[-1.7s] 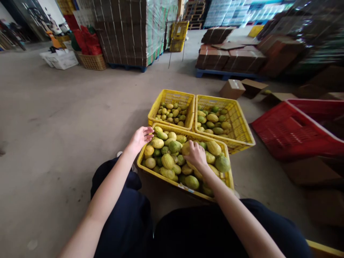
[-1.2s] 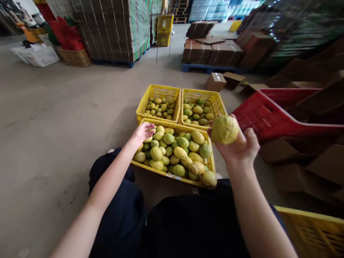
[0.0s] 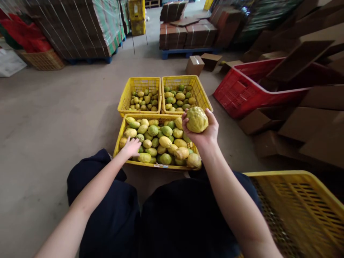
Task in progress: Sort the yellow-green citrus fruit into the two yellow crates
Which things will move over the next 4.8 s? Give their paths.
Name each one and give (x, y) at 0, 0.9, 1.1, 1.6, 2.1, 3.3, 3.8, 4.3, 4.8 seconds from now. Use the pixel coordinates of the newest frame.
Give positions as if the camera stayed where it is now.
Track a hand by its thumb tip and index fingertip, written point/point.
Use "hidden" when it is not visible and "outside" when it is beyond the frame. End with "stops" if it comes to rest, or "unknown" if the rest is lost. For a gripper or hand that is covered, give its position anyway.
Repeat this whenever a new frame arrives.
large bumpy yellow citrus: (197, 120) (191, 124) (191, 124) (188, 125) (189, 126) (186, 125) (181, 123) (176, 121) (175, 123)
green and pale yellow citrus: (152, 152) (152, 152) (152, 152) hidden hidden (161, 135) (164, 123) (154, 120) (144, 121)
left hand: (138, 154)/(140, 148) (149, 144)/(151, 145) (148, 144)/(151, 145) (155, 156)/(158, 152) (155, 158)/(157, 152) (164, 141)/(160, 132) (163, 126)/(163, 118) (153, 110)/(159, 115) (142, 106)/(151, 112)
right hand: (203, 108)/(195, 107) (197, 114)/(191, 114) (196, 115)/(190, 114) (193, 117)/(188, 115) (194, 117)/(189, 115) (191, 116)/(187, 116) unknown

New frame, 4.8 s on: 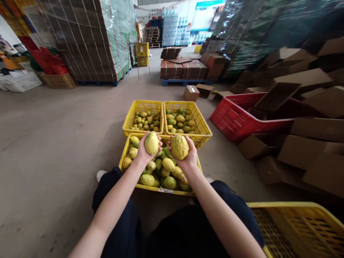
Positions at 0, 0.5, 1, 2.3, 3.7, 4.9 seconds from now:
large bumpy yellow citrus: (180, 147) (180, 146) (179, 147) (177, 148) (179, 148) (171, 146)
left hand: (150, 130)/(157, 136) (143, 130)/(151, 132) (144, 136)/(149, 133) (138, 132)/(144, 130) (146, 135)/(151, 131) (148, 142)/(152, 139)
right hand: (184, 135)/(178, 135) (184, 136)/(178, 135) (183, 136)/(178, 135) (181, 138)/(176, 136) (184, 137)/(178, 135) (175, 139)/(171, 139)

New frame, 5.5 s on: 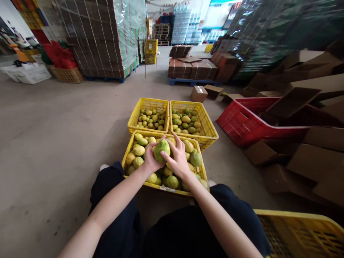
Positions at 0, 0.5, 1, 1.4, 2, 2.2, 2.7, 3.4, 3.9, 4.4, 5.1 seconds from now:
large bumpy yellow citrus: (171, 144) (155, 136) (158, 138) (154, 141) (146, 144) (146, 145) (142, 143) (136, 143) (146, 148) (170, 156) hidden
green and pale yellow citrus: (162, 150) (165, 152) (177, 141) (174, 144) (169, 147) (172, 149) (163, 158) (140, 113) hidden hidden hidden
left hand: (159, 142)/(165, 137) (158, 135)/(163, 136) (167, 147)/(159, 130) (156, 136)/(154, 131) (140, 133)/(149, 132) (142, 139)/(147, 135) (137, 134)/(142, 134) (129, 135)/(135, 137) (142, 139)/(148, 142) (176, 148)/(176, 152) unknown
right hand: (160, 151)/(162, 139) (159, 156)/(163, 143) (172, 143)/(177, 133) (171, 139)/(175, 136) (168, 139)/(166, 140) (170, 138)/(165, 140) (160, 148)/(157, 152) (153, 114)/(153, 114) (175, 145)/(175, 142) (211, 135)/(212, 131) (218, 141)/(218, 137)

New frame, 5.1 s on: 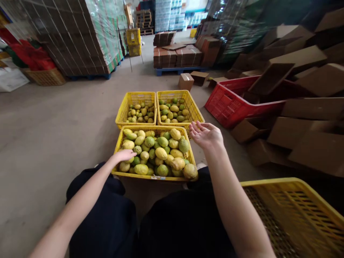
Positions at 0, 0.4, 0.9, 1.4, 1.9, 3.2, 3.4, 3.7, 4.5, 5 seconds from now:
smooth yellow citrus: (161, 153) (161, 153) (157, 151) (169, 121) (193, 131) (163, 138) (160, 138) (159, 140) (155, 137) (157, 140)
right hand: (198, 124)/(199, 120) (159, 143)/(163, 140) (152, 152)/(157, 148) (172, 116)/(170, 116) (202, 117)/(190, 119) (167, 128)/(164, 131) (165, 127)/(159, 129) (161, 128)/(158, 130) (158, 130)/(155, 128) (159, 128)/(155, 129)

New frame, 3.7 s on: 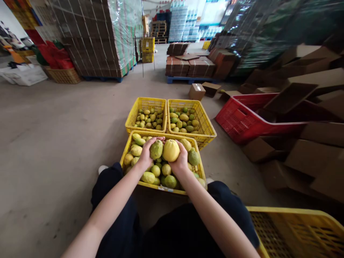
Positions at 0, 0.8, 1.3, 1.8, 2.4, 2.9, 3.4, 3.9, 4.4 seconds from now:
rough green citrus: (156, 149) (153, 145) (154, 149) (153, 151) (156, 149) (151, 145) (149, 143) stops
left hand: (156, 138)/(159, 140) (148, 138)/(153, 134) (152, 136)/(157, 135) (152, 136)/(153, 138) (155, 139)/(157, 140) (146, 137)/(151, 134) (147, 137)/(152, 133) (142, 135)/(147, 133) (142, 134)/(145, 136)

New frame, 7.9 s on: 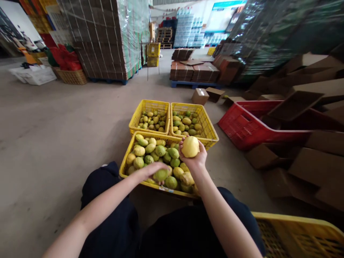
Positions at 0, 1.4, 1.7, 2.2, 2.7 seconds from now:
smooth yellow citrus: (190, 147) (181, 133) hidden hidden hidden
ridged oblong yellow citrus: (186, 146) (186, 146) (186, 146) (186, 145) (164, 132)
left hand: (167, 168)/(171, 170) (145, 161)/(144, 157) (145, 161)/(144, 157) (142, 160)/(142, 156) (155, 141)/(154, 139)
right hand: (195, 140)/(189, 135) (182, 139)/(180, 143) (184, 144)/(186, 145) (184, 149)/(188, 146) (166, 134)/(169, 133)

